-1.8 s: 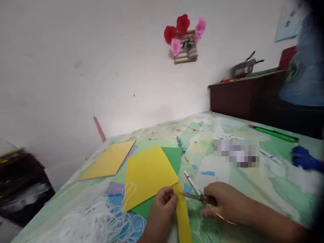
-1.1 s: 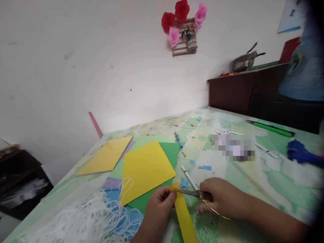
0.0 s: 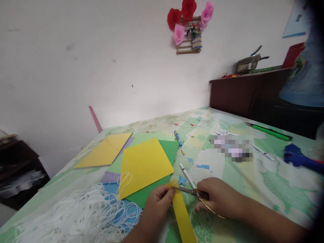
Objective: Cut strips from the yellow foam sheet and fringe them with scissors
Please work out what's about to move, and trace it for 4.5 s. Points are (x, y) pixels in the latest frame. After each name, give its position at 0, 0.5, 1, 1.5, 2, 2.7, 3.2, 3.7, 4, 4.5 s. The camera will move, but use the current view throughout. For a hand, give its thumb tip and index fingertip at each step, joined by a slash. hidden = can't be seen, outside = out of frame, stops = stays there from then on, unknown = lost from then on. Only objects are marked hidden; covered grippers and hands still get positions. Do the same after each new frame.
yellow foam strip: (182, 213) (181, 215) (180, 212) (179, 208) (181, 210) (183, 213) (181, 207) (179, 196) (178, 193) (181, 198)
left hand: (176, 188)/(180, 192) (177, 188)/(179, 194) (176, 188)/(180, 195) (174, 185)/(177, 188) (176, 184)/(177, 189) (175, 186)/(177, 191) (176, 184)/(178, 191) stops
right hand: (196, 211)/(204, 202) (196, 211)/(204, 203) (195, 209)/(204, 201) (199, 208)/(206, 199) (198, 208)/(206, 199) (197, 209)/(205, 200) (197, 210)/(204, 199) (196, 206)/(203, 195) stops

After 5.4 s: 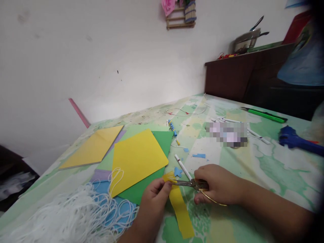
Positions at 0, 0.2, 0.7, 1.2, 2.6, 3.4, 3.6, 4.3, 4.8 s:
left hand: (173, 181)/(175, 186) (172, 183)/(174, 189) (170, 177)/(172, 180) (170, 178)/(174, 182) (172, 179)/(175, 184) (174, 179)/(175, 185) (174, 179)/(175, 185) (175, 180)/(178, 184) (173, 179)/(176, 182)
right hand: (196, 203)/(202, 188) (197, 204)/(203, 189) (200, 196)/(208, 188) (200, 198)/(208, 190) (196, 199)/(205, 192) stops

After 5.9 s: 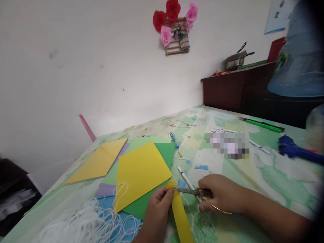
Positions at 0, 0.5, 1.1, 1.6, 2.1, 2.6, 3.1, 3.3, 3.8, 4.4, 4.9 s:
yellow foam strip: (180, 215) (180, 217) (182, 219) (182, 216) (182, 217) (183, 218) (183, 218) (182, 217) (182, 220) (182, 220) (175, 219)
left hand: (175, 189)/(179, 190) (174, 191)/(176, 198) (175, 190)/(178, 196) (175, 188)/(178, 192) (174, 190)/(179, 194) (175, 191)/(180, 196) (174, 191)/(177, 198) (176, 190)/(178, 198) (176, 192)/(178, 198) (176, 193)/(179, 198) (172, 189)/(176, 192)

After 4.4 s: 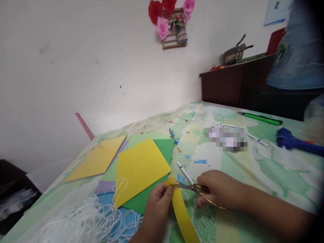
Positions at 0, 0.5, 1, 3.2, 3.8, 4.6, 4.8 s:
yellow foam strip: (182, 212) (174, 212) (172, 209) hidden (175, 189) (168, 185) (166, 192)
gold-handled scissors: (195, 188) (196, 187) (196, 188) (163, 151) (165, 151) (179, 173) (179, 176)
left hand: (175, 186)/(178, 191) (171, 182)/(175, 186) (164, 180)/(164, 185) unknown
right hand: (197, 206)/(204, 194) (200, 205)/(206, 193) (200, 207)/(206, 194) (158, 149)/(161, 156) (160, 156)/(170, 157) (179, 182)/(185, 176) (180, 186)/(187, 179)

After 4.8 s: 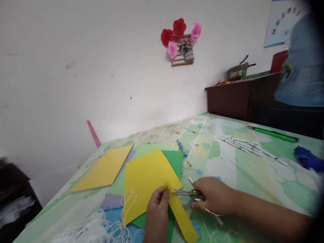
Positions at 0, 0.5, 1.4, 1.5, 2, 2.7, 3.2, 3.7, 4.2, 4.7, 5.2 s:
yellow foam strip: (181, 213) (180, 210) (182, 217) (181, 217) (182, 214) (183, 216) (178, 209) (177, 208) (184, 206) (183, 209) (181, 207)

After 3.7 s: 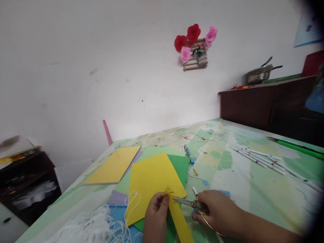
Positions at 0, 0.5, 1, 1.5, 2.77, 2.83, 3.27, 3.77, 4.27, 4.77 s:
yellow foam strip: (178, 218) (185, 218) (184, 220) (182, 218) (181, 220) (180, 221) (177, 218) (177, 215) stops
left hand: (168, 195)/(168, 195) (174, 198)/(173, 197) (175, 199)/(172, 196) (174, 197)/(172, 191) (170, 195)/(171, 195) (170, 195)/(171, 195) (168, 194)/(170, 195) (169, 194)/(168, 195) (165, 192)/(165, 200) (165, 192)/(165, 200)

